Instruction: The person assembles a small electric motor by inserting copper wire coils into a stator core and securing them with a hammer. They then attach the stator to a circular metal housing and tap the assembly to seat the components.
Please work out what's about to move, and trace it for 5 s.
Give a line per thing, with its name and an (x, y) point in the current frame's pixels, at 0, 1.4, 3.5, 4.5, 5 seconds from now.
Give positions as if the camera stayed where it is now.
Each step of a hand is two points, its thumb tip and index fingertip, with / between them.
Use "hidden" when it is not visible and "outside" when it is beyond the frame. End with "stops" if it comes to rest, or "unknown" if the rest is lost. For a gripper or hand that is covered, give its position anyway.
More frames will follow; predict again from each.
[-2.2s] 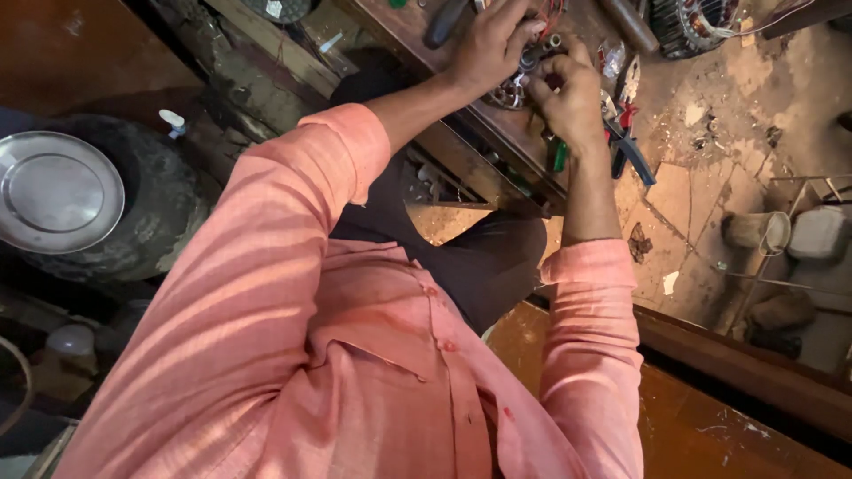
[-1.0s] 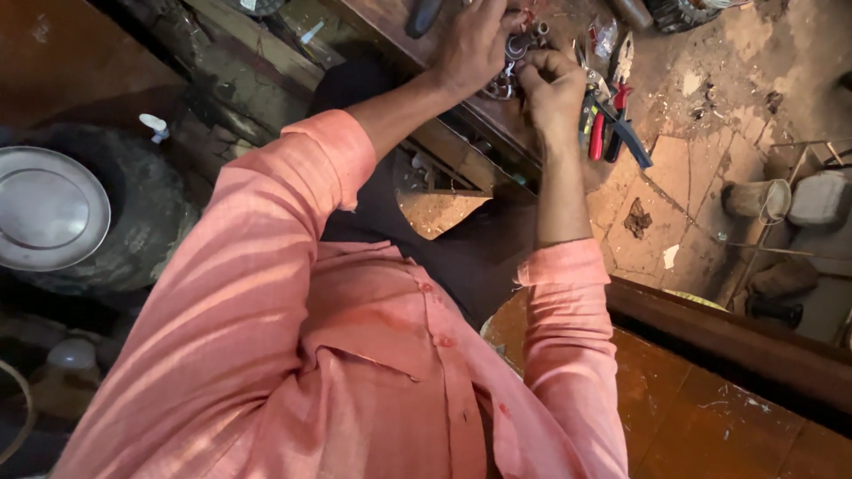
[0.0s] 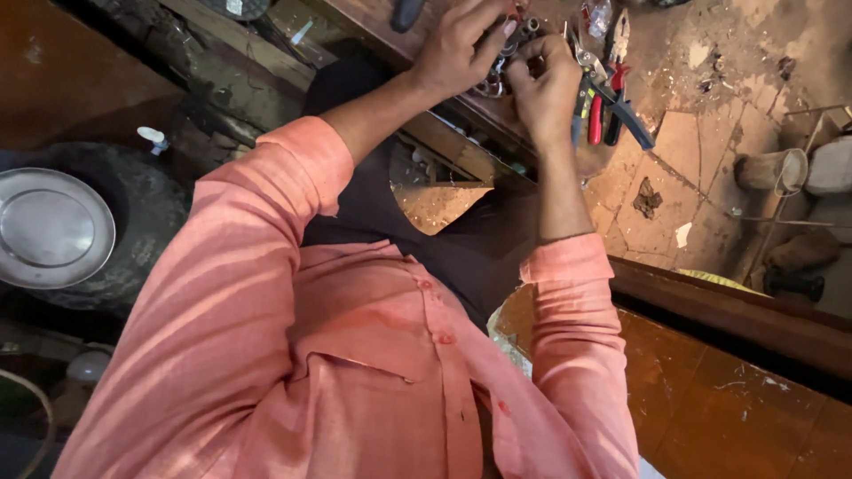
left hand: (507, 27)/(514, 4) (509, 26)/(509, 21) unknown

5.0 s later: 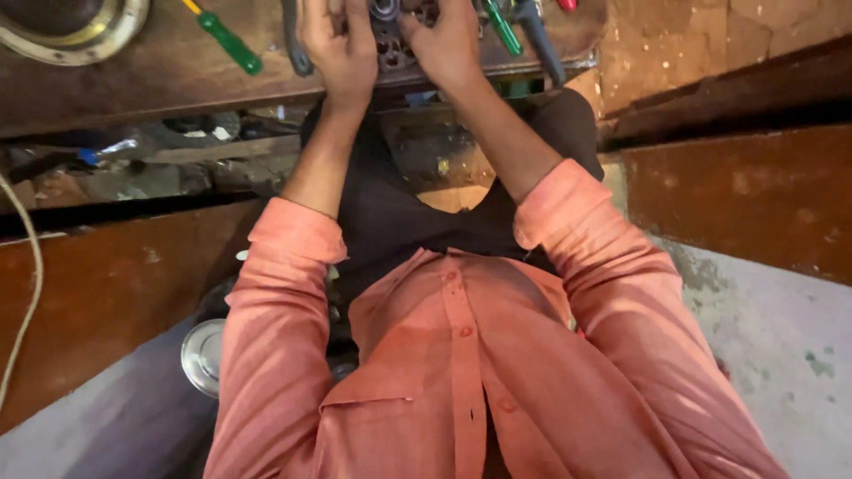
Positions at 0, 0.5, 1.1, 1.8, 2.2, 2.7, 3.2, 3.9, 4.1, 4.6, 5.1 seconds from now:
round motor stator with shaft and wires: (389, 27) (383, 35) (375, 12) (390, 2) (384, 4) outside stops
white round motor housing cover: (64, 16) (64, 16) (64, 16) (64, 16) (64, 16) (64, 16) hidden hidden hidden hidden outside
brass-colored metal ring: (59, 11) (59, 11) (59, 11) (59, 11) (59, 11) (59, 11) hidden hidden hidden hidden outside
left hand: outside outside (363, 21)/outside (381, 10)/outside (383, 28)/(382, 4) (379, 37)/(371, 24) (400, 53)/(391, 33) (362, 132)/(349, 116) (365, 135)/(355, 118) (357, 140)/(348, 127) outside/(19, 2)

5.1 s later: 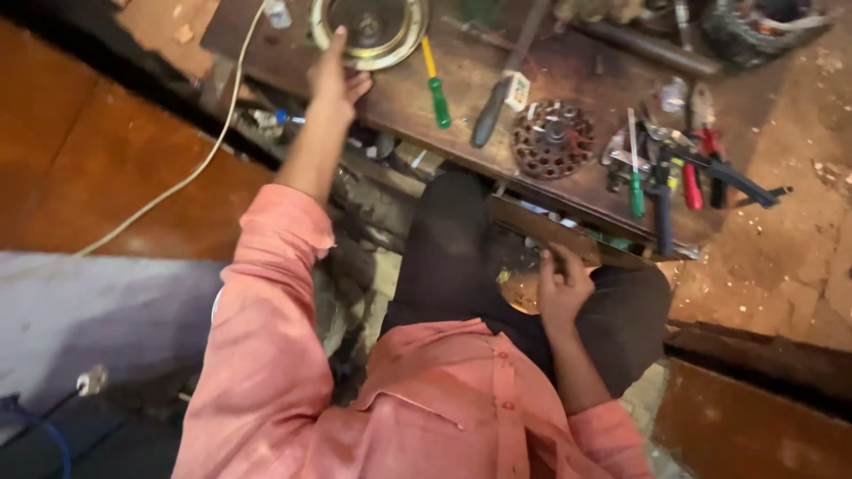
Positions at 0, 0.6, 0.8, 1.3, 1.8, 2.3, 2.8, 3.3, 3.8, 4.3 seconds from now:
white round motor housing cover: (369, 23) (374, 18) (377, 22) (370, 21) (485, 172) (495, 232) (446, 252) (446, 256) (425, 252) (428, 242)
brass-colored metal ring: (369, 19) (373, 14) (376, 17) (370, 17) (484, 172) (501, 233) (448, 250) (445, 261) (387, 151) (372, 71)
left hand: (340, 37)/(340, 52) (357, 35)/(343, 38) (356, 37)/(333, 35) (342, 52)/(326, 45) (431, 197)/(420, 179) (426, 206)/(479, 202) (443, 239)/(469, 237) (451, 244)/(467, 241) (436, 228)/(457, 223) (442, 219)/(470, 218)
right hand: (545, 257)/(551, 248) (530, 256)/(535, 248) (530, 257)/(535, 248) (526, 258)/(531, 249) (549, 243)/(547, 210) (541, 257)/(552, 221) (445, 315)/(449, 280) (436, 312)/(442, 297) (420, 206)/(417, 184) (397, 104)/(392, 86)

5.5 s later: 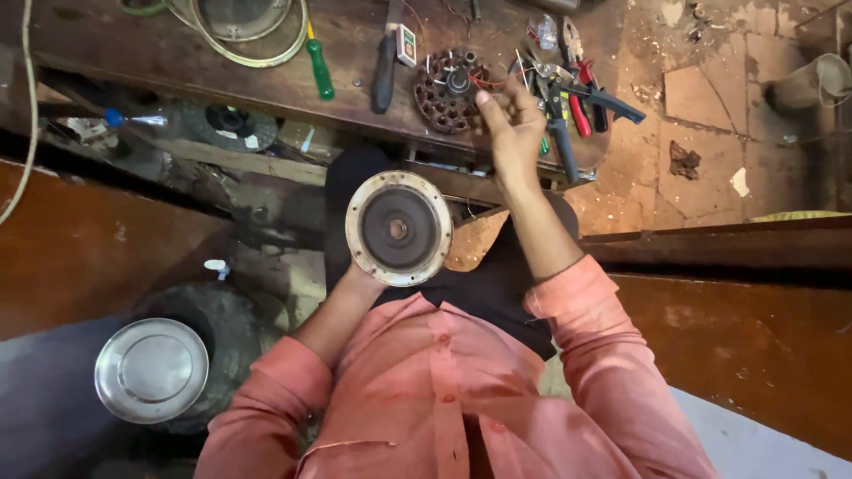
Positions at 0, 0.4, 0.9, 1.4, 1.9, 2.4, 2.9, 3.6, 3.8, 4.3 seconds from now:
white round motor housing cover: (398, 229) (404, 218) (593, 119) (481, 84) (473, 73) (469, 76) (468, 78) (469, 78) (470, 81) (464, 86)
left hand: (380, 184)/(424, 172) (373, 183)/(422, 168) (478, 137)/(474, 87) (470, 97)/(477, 76) (457, 94)/(459, 80) (444, 103)/(441, 79) (408, 66)/(426, 64) (430, 70)/(439, 69) (430, 75)/(438, 77) (423, 94)/(426, 100)
right hand: (487, 97)/(499, 78) (460, 228)/(468, 200) (655, 164)/(641, 138) (538, 102)/(517, 82) (521, 95)/(503, 77) (524, 94)/(506, 78) (528, 90)/(513, 76) (528, 85)/(510, 71) (527, 89)/(509, 76) (516, 94)/(502, 81)

